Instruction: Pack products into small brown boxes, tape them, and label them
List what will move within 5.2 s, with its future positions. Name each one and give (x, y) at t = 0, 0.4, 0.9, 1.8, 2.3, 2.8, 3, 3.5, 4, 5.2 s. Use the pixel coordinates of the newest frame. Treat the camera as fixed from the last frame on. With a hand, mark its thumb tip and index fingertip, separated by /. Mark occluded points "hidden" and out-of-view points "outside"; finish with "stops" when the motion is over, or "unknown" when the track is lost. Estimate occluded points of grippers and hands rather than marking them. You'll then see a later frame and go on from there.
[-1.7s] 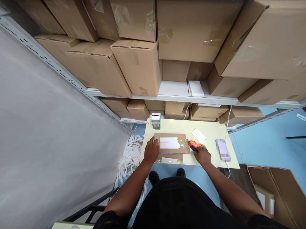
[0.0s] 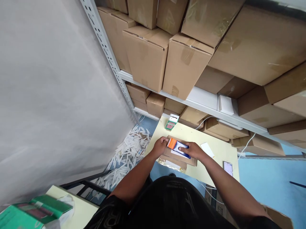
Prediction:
small brown cardboard box: (178, 156) (178, 155) (180, 154) (186, 154) (188, 154) (187, 155) (186, 155) (185, 156) (183, 154) (186, 160)
orange and blue tape dispenser: (178, 148) (184, 148) (183, 147) (210, 158) (209, 163) (212, 176) (218, 168) (215, 101) (218, 152) (208, 167)
left hand: (167, 139)/(167, 142) (158, 140)/(159, 141) (166, 145)/(168, 137) (175, 155)/(175, 141) (176, 155)/(177, 141) (175, 155)/(176, 141) (175, 155)/(175, 141) (174, 156)/(175, 141) (174, 155)/(175, 141) (170, 151)/(170, 150)
right hand: (179, 149)/(183, 151) (185, 149)/(189, 151) (184, 148)/(187, 149) (210, 159)/(216, 163) (207, 161)/(213, 165) (212, 167)/(213, 177) (225, 162)/(219, 169) (215, 105)/(223, 109) (220, 153)/(220, 161) (208, 161)/(199, 160)

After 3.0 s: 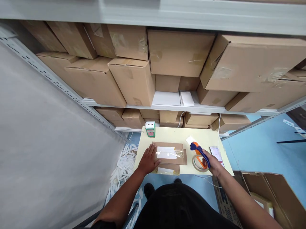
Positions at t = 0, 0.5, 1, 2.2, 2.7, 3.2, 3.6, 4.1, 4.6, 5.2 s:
small brown cardboard box: (169, 156) (168, 157) (166, 156) (169, 161) (166, 157) (167, 158) (169, 156) (167, 164) (163, 170) (168, 191)
orange and blue tape dispenser: (200, 156) (174, 99) (196, 142) (198, 159) stops
left hand: (160, 161)/(157, 147) (160, 161)/(157, 147) (160, 160)/(156, 147) (151, 158)/(153, 157) (148, 163)/(151, 161) (150, 149)/(153, 149) (150, 159)/(152, 157) (153, 159)/(151, 156) (144, 157)/(142, 153) (149, 213)/(144, 201)
right hand: (202, 149)/(201, 157) (173, 103)/(182, 104) (195, 142)/(199, 150) (188, 154)/(184, 156) (184, 160)/(180, 162) (182, 148)/(179, 151) (187, 157)/(184, 154) (182, 162)/(182, 159) (181, 171)/(180, 169) (181, 172)/(178, 169)

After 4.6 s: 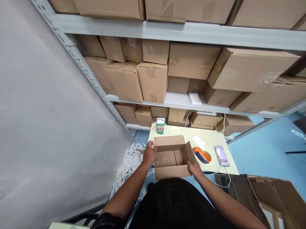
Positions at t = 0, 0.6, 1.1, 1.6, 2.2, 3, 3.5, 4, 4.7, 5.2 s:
small brown cardboard box: (172, 157) (175, 171) outside outside outside outside outside outside (180, 149) (179, 146)
clear plastic cushioning wrap: hidden hidden hidden hidden hidden hidden outside outside (179, 148) (179, 142)
left hand: (155, 145)/(154, 142) (162, 187)/(157, 180) outside unknown
right hand: (188, 161)/(187, 160) (188, 161)/(185, 160) (148, 223)/(147, 211) unknown

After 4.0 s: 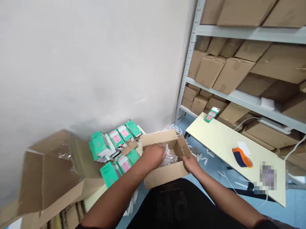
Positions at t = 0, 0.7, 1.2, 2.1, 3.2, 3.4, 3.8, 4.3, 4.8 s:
small brown cardboard box: (165, 158) (223, 132) (222, 130) (229, 123) (228, 124) (226, 125) (226, 125) (225, 125) (222, 124)
green product box: (212, 114) (212, 114) (211, 111) (212, 106) (220, 125) (222, 126) (224, 129) (222, 126) (220, 126)
clear plastic cushioning wrap: (169, 155) (223, 129) (228, 123) (228, 123) (228, 123) (228, 123) (228, 123) (228, 123) (221, 123)
left hand: (164, 154)/(163, 154) (207, 135)/(206, 133) (219, 106)/(216, 101) (216, 96)/(213, 96) (217, 114)/(217, 115) (218, 117)/(216, 117) (220, 122)/(216, 119) (210, 124)/(208, 118) (209, 123)/(209, 122)
right hand: (183, 156)/(180, 155) (235, 140)/(234, 140) (240, 139)/(239, 142) (239, 122)/(234, 123) (250, 123)/(240, 126) (241, 124)/(237, 126) (236, 130)/(236, 130) (238, 135)/(240, 139) (233, 135)/(232, 138)

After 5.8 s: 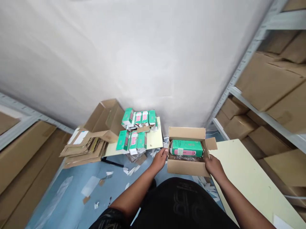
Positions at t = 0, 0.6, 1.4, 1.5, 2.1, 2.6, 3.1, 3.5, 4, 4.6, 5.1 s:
small brown cardboard box: (188, 152) (138, 146) (134, 144) (134, 143) (131, 141) (134, 147) (165, 159) (205, 177) (235, 179) (234, 169) (236, 167)
green product box: (187, 149) (137, 144) (132, 140) (132, 140) (128, 139) (132, 143) (165, 156) (206, 175) (240, 177) (241, 161) (241, 161)
clear plastic cushioning wrap: (186, 158) (102, 150) (100, 138) (100, 138) (96, 138) hidden hidden hidden hidden hidden hidden
clear plastic cushioning wrap: hidden (112, 117) (112, 117) (112, 116) (96, 118) (126, 146) (154, 153) (202, 171) (237, 173) (240, 162) (240, 162)
left hand: (167, 149)/(169, 152) (97, 127)/(100, 127) unknown
right hand: (205, 157)/(203, 159) (150, 148)/(152, 151) (143, 146)/(145, 149) (144, 145)/(146, 149) (143, 144)/(143, 147) (148, 153)/(147, 156) (181, 174)/(179, 175) (226, 201)/(222, 203) (244, 202)/(239, 204) (264, 213)/(261, 208) (242, 182)/(247, 178)

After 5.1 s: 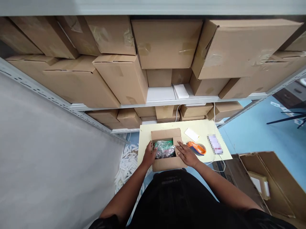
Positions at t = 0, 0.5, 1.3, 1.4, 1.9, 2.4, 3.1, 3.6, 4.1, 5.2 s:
small brown cardboard box: (167, 149) (169, 154) (169, 148) (168, 147) (169, 148) (166, 150) (166, 151) (167, 150) (167, 148) (174, 146)
orange and blue tape dispenser: (197, 148) (197, 148) (195, 147) (194, 147) (198, 143) (166, 148) (172, 146) (170, 147) (167, 147) hidden
left hand: (156, 147)/(152, 140) (156, 151)/(158, 146) (158, 150)/(159, 146) (158, 150)/(160, 147) (161, 147)/(163, 148) (154, 147)/(157, 149) (142, 150)/(146, 153) unknown
right hand: (179, 153)/(175, 146) (186, 151)/(181, 145) (191, 148)/(191, 147) (196, 151)/(196, 150) (197, 147)/(197, 151) (164, 150)/(169, 151) (168, 147)/(175, 148) (166, 147)/(170, 146) (165, 147)/(171, 146) unknown

